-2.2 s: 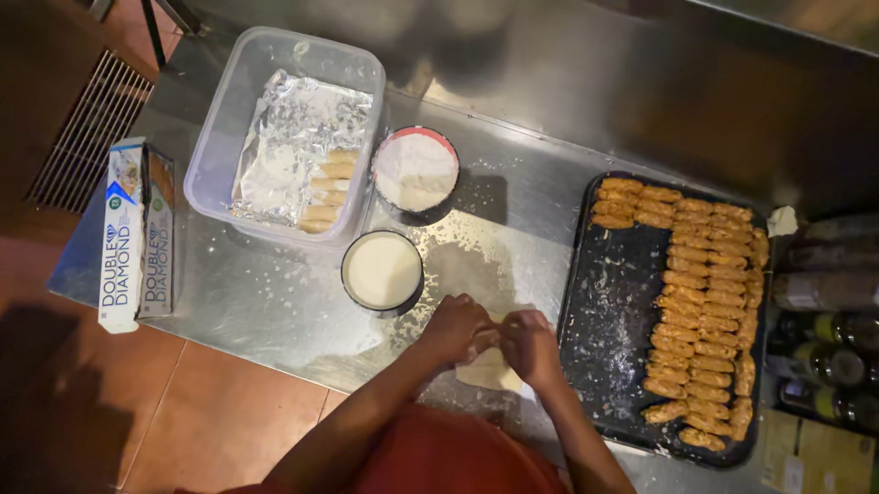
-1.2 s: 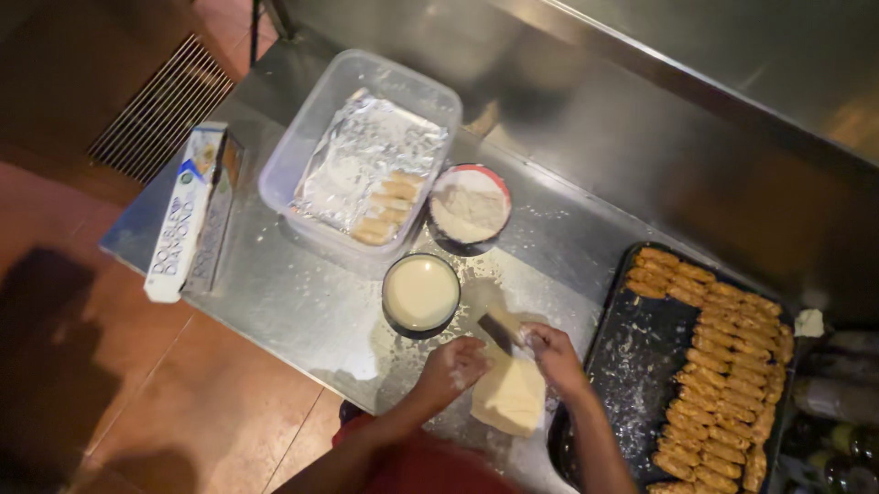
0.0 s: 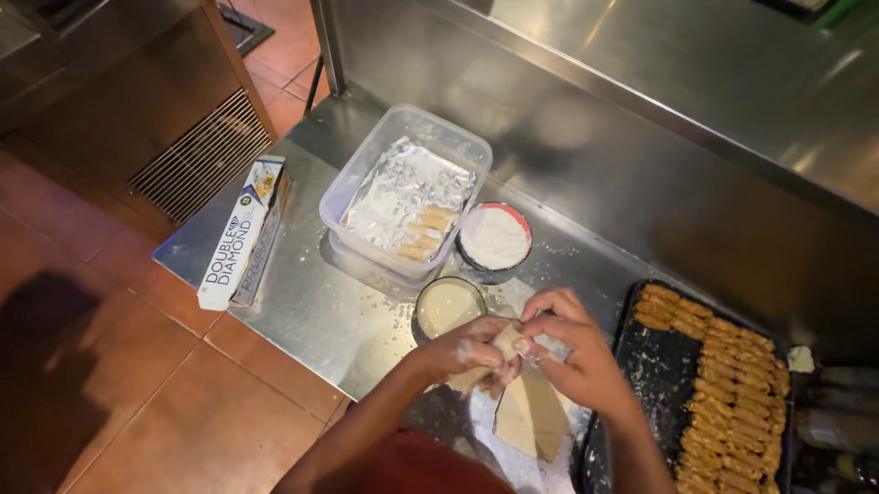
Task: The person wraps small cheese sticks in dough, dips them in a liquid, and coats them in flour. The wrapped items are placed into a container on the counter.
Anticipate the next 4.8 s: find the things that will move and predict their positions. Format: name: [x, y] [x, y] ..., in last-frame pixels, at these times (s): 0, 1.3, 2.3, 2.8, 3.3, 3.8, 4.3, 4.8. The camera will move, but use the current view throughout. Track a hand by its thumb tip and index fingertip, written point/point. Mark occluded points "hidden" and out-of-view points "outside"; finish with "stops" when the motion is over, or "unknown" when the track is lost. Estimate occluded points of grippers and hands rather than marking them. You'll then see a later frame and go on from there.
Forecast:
dough-wrapped cheese stick: [494, 353] [510, 333] [515, 326] [516, 323] [517, 325] [520, 333] [453, 341] [485, 366]
left hand: [498, 366]/[522, 353] [516, 356]/[526, 299] [534, 343]/[524, 335] [521, 344]/[528, 323] [529, 342]/[537, 318] [544, 354]/[550, 324] [468, 337]/[473, 290] [489, 376]/[525, 302]
right hand: [524, 350]/[522, 337] [552, 338]/[561, 312] [564, 337]/[565, 323] [531, 355]/[533, 322] [542, 346]/[541, 324] [525, 353]/[530, 331] [458, 345]/[459, 311] [537, 371]/[521, 326]

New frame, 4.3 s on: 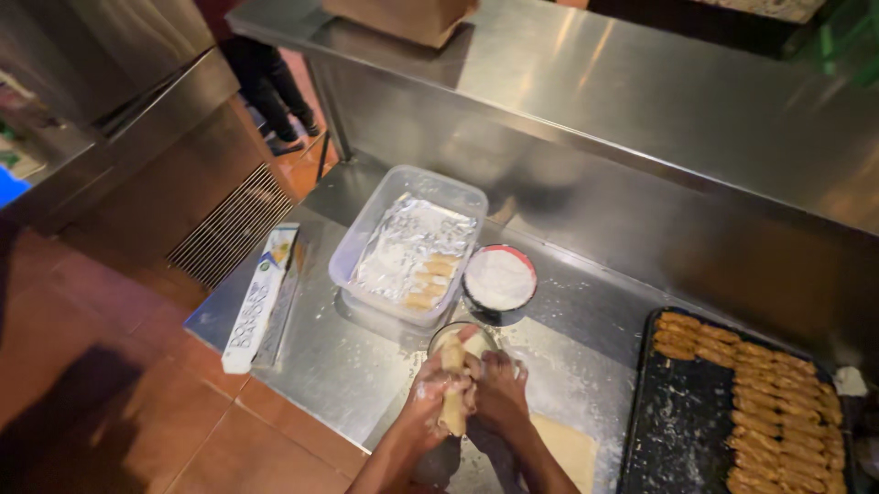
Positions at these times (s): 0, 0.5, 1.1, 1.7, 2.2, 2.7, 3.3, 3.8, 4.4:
dough-wrapped cheese stick: [453, 384] [481, 407] [486, 415] [479, 410] [487, 424] [515, 403] [458, 358] [492, 372] [504, 377]
left hand: [466, 379]/[473, 332] [483, 417]/[517, 340] [482, 430]/[510, 329] [455, 413]/[539, 345] [488, 438]/[527, 340] [502, 448]/[522, 380] [476, 370]/[474, 362] [506, 382]/[497, 364] [532, 400]/[527, 388]
right hand: [466, 390]/[466, 354] [532, 410]/[515, 365] [508, 426]/[510, 390] [506, 421]/[515, 391] [510, 422]/[511, 391] [530, 374]/[513, 354] [483, 371]/[487, 346] [491, 395]/[502, 367] [557, 385]/[537, 369]

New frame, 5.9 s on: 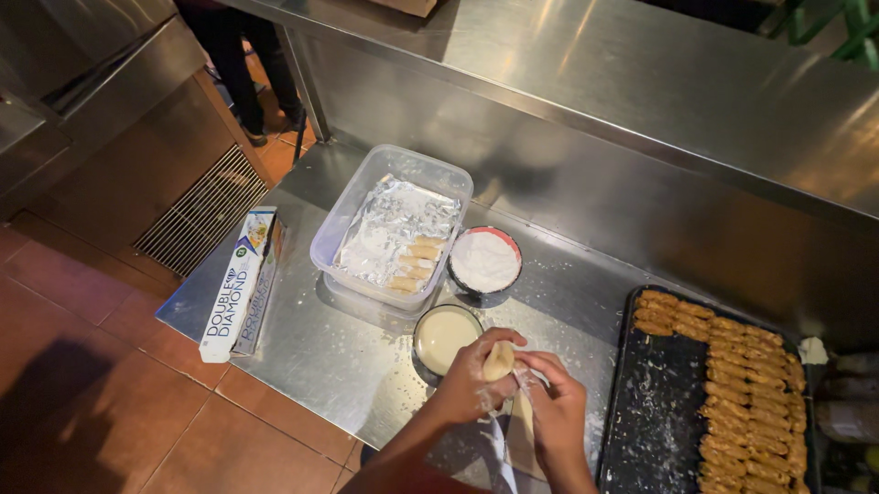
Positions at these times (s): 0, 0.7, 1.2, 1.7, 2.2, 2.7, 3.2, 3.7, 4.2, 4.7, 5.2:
dough-wrapped cheese stick: [497, 361] [445, 357] [465, 381] [490, 385] [483, 393] [485, 380] [492, 382] [520, 411] [528, 377] [497, 262] [503, 275]
left hand: [519, 382]/[520, 348] [456, 349]/[455, 314] [461, 373]/[487, 315] [482, 393]/[508, 324] [486, 391]/[502, 327] [489, 379]/[489, 312] [502, 383]/[493, 310] [536, 374]/[520, 340] [536, 368]/[508, 314] [417, 312]/[431, 317] [358, 283]/[406, 290]
right hand: [524, 377]/[519, 361] [468, 362]/[472, 332] [497, 360]/[476, 345] [535, 357]/[513, 355] [511, 379]/[503, 360] [474, 425]/[499, 351] [488, 416]/[526, 346] [522, 445]/[540, 371] [535, 374]/[528, 340] [492, 259]/[499, 246] [496, 272]/[505, 256]

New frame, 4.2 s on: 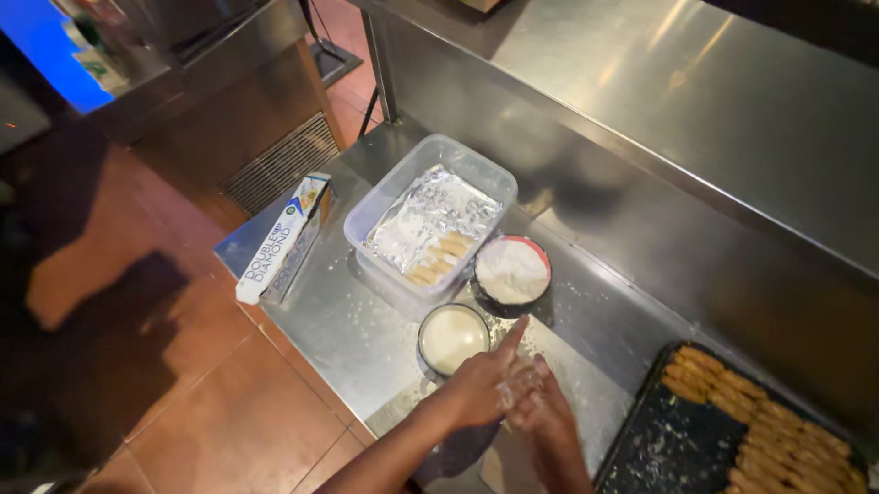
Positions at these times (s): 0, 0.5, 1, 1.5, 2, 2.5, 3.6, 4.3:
dough-wrapped cheese stick: [523, 388] [525, 264] [527, 278] [539, 267] [533, 281] [472, 208] [476, 225] [476, 225]
left hand: [528, 381]/[514, 320] [422, 297]/[438, 305] [374, 257]/[419, 274] [357, 269]/[405, 280] [364, 281]/[402, 294] [321, 271]/[360, 279] [335, 275]/[370, 285] [396, 356]/[417, 367]
right hand: [528, 386]/[531, 351] [519, 262]/[529, 250] [519, 276]/[533, 261] [525, 272]/[549, 247] [515, 288]/[542, 268] [468, 214]/[459, 195] [427, 347]/[445, 327] [500, 455]/[536, 431]

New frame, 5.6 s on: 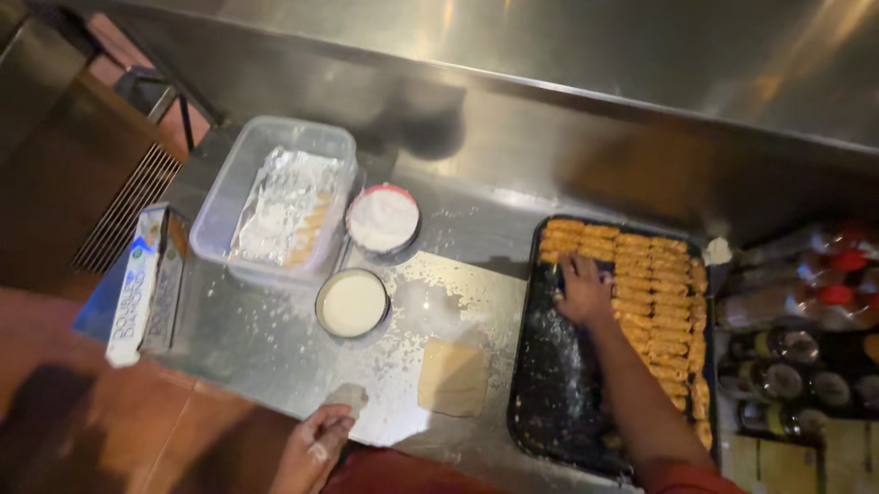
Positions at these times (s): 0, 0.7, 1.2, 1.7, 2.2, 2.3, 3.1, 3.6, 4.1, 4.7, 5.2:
square dough wrapper: [453, 377] [453, 377] [450, 397] [452, 403] [451, 397] [451, 399] [448, 399] [448, 398] [443, 400] [447, 377] [448, 362]
orange cheese stick: [556, 258] [555, 322] [482, 426] [459, 433] [467, 424] [464, 420] [440, 416] [438, 414] hidden hidden hidden
left hand: [347, 428]/[348, 416] [389, 421]/[390, 411] [415, 429]/[412, 427] [426, 418]/[423, 416] [421, 429]/[414, 423] [419, 428]/[413, 422] [419, 428]/[416, 412] [423, 418]/[421, 412] [430, 398]/[433, 387] [432, 376]/[435, 367] [384, 396]/[392, 392]
right hand: [554, 304]/[562, 258] [548, 332]/[555, 321] [459, 434]/[464, 430] [446, 436]/[451, 423] [454, 438]/[458, 419] [453, 431]/[455, 406] [443, 429]/[437, 394] [440, 426]/[438, 408] [435, 402]/[436, 393] [445, 369]/[449, 358] [448, 367]/[445, 350]

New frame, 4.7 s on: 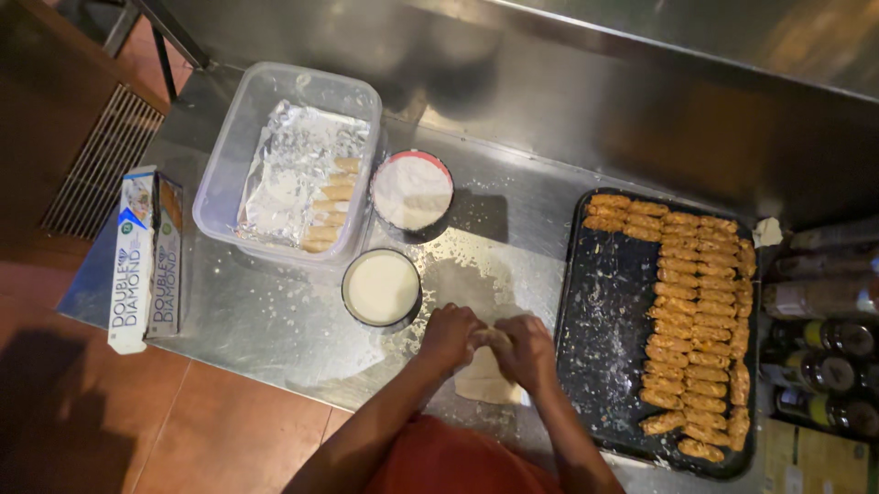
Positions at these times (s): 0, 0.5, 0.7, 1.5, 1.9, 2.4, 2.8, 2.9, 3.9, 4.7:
square dough wrapper: [488, 338] [483, 321] [455, 309] [382, 310] [401, 344] [408, 315] [402, 320] [399, 318] [370, 297] [378, 301]
left hand: [480, 342]/[482, 331] [437, 365]/[443, 360] [430, 349]/[429, 327] [401, 320]/[396, 305] [419, 363]/[425, 345] [437, 329]/[432, 315] [426, 346]/[430, 325] [423, 343]/[430, 323] [383, 309]/[378, 288] [403, 319]/[390, 283]
right hand: [496, 335]/[499, 324] [494, 330]/[490, 312] [476, 314]/[463, 299] [386, 338]/[363, 311] [403, 358]/[394, 335] [412, 370]/[412, 334] [410, 358]/[406, 320] [415, 353]/[408, 312] [397, 325]/[386, 288] [391, 328]/[379, 305]

